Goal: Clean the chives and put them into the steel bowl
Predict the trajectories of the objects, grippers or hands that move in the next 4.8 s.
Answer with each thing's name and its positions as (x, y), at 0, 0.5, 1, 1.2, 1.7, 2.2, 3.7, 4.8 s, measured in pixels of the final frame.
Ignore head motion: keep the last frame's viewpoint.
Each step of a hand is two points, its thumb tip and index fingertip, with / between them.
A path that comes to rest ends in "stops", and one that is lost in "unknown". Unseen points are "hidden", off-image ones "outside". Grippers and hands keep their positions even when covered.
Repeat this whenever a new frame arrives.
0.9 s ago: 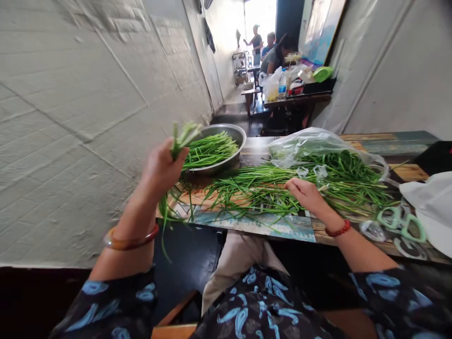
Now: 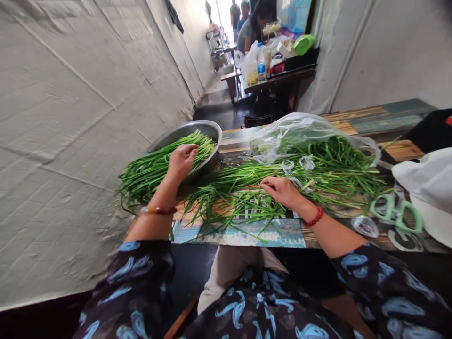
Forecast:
left hand: (198, 151)/(201, 149) (260, 210)/(266, 200) (289, 208)/(290, 193) (282, 207)/(287, 198) (243, 179)/(243, 162) (232, 181)/(238, 169) (238, 193)/(240, 191) (260, 173)/(260, 183)
right hand: (262, 184)/(260, 186) (281, 151)/(279, 155) (284, 156)/(282, 157) (282, 159)/(277, 161) (277, 174)/(270, 170) (284, 156)/(280, 157) (274, 177)/(271, 179) (265, 174)/(262, 165)

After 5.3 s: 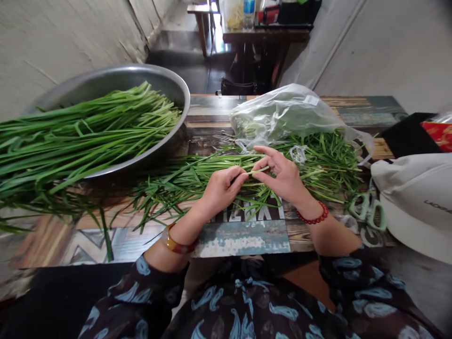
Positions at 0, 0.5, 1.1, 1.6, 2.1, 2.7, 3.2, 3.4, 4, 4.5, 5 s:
small bunch of green chives: (230, 181) (226, 178) (228, 179) (229, 177) (218, 172) (205, 152) (223, 172) (229, 176) (231, 178) (233, 186) (230, 179)
left hand: (248, 175)/(245, 184) (241, 173)/(240, 178) (245, 176)/(243, 177) (244, 175)/(243, 176) (231, 163)/(233, 166) (213, 148)/(219, 156) (236, 166)/(237, 171) (243, 176)/(242, 174) (241, 174)/(242, 174) (243, 177)/(242, 180) (238, 173)/(239, 177)
right hand: (254, 174)/(252, 150) (269, 164)/(265, 165) (257, 170)/(257, 170) (273, 155)/(269, 160) (278, 152)/(275, 166) (255, 184)/(255, 187) (261, 170)/(259, 172) (260, 171)/(260, 170) (259, 174)/(258, 179) (259, 169)/(259, 174) (279, 150)/(276, 156)

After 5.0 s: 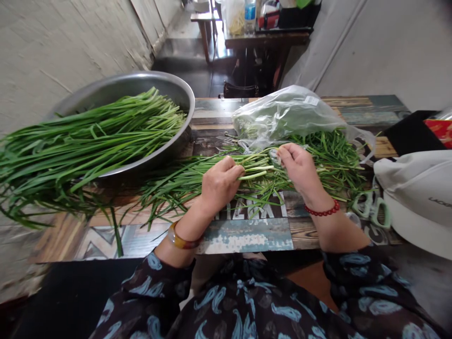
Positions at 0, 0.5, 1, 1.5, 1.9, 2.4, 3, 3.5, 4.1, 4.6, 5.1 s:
small bunch of green chives: (233, 177) (227, 171) (236, 179) (208, 156) (196, 153) (202, 155) (211, 158) (212, 158) (213, 160) (211, 159) (216, 161)
left hand: (240, 171)/(242, 175) (241, 168)/(238, 177) (250, 176)/(248, 176) (219, 149)/(222, 154) (206, 143)/(212, 152) (212, 145)/(216, 156) (223, 150)/(222, 162) (224, 151)/(225, 160) (223, 153)/(224, 162) (222, 152)/(223, 163) (227, 155)/(227, 165)
right hand: (280, 148)/(277, 155) (272, 168)/(268, 166) (257, 169)/(257, 174) (256, 175)/(258, 184) (239, 202)/(245, 203) (260, 187)/(259, 192) (268, 173)/(265, 178) (255, 196)/(251, 190) (271, 165)/(267, 170) (269, 178)/(270, 189) (268, 165)/(262, 167)

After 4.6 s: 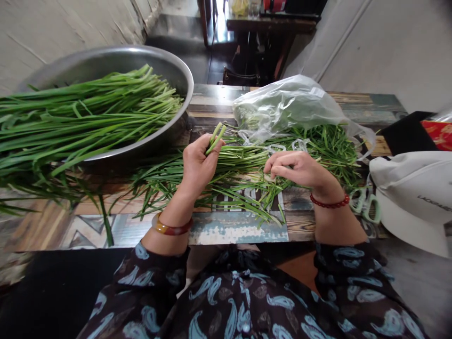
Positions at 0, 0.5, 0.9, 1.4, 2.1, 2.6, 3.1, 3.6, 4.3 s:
small bunch of green chives: (210, 148) (215, 150) (215, 150) (214, 155) (227, 160) (231, 163) (233, 162) (217, 148) (185, 135)
left hand: (221, 140)/(222, 152) (227, 144)/(226, 155) (227, 144)/(228, 154) (231, 151)/(234, 149) (240, 158)/(236, 168) (244, 163)/(236, 173) (244, 165)/(241, 168) (233, 149)/(235, 154) (197, 130)/(207, 137)
right hand: (270, 170)/(270, 181) (268, 157)/(262, 159) (260, 156)/(257, 156) (270, 148)/(266, 150) (291, 133)/(283, 142) (263, 156)/(260, 154) (273, 147)/(269, 147) (257, 170)/(248, 169) (253, 200)/(254, 203)

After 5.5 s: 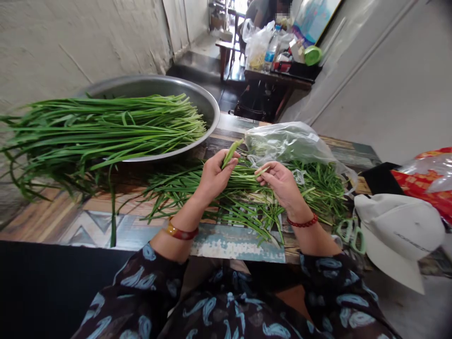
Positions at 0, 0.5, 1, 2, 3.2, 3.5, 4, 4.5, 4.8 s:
small bunch of green chives: (226, 160) (243, 181) (244, 180) (221, 158) (244, 184) (235, 169) (227, 162) (234, 170) (234, 171)
left hand: (239, 159)/(239, 161) (256, 185)/(257, 185) (259, 184)/(256, 186) (232, 156)/(230, 163) (255, 187)/(245, 193) (246, 172)/(243, 178) (244, 163)/(238, 167) (247, 170)/(247, 170) (247, 173)/(241, 178)
right hand: (260, 173)/(262, 171) (268, 174)/(266, 174) (267, 176)/(263, 176) (263, 182)/(260, 183) (261, 178)/(258, 178) (290, 161)/(280, 167) (266, 173)/(264, 171) (273, 171)/(268, 173) (281, 166)/(277, 167)

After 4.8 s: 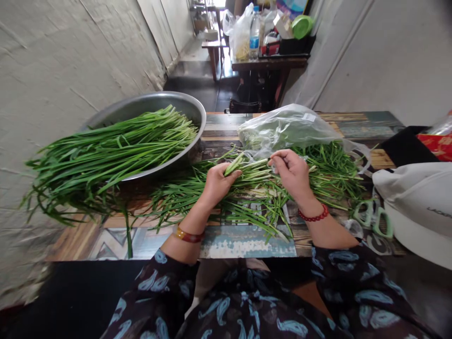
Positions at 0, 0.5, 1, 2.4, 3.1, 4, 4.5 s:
small bunch of green chives: (228, 171) (227, 171) (231, 174) (236, 178) (232, 174) (239, 186) (239, 184)
left hand: (241, 171)/(237, 177) (240, 171)/(235, 178) (242, 172)/(233, 182) (238, 175)/(244, 174) (237, 172)/(241, 173) (237, 182)/(246, 181) (234, 183)/(244, 180)
right hand: (275, 158)/(271, 159) (261, 168)/(259, 158) (269, 159)/(262, 164) (257, 179)/(254, 166) (291, 154)/(285, 146) (256, 171)/(255, 174) (275, 156)/(272, 164)

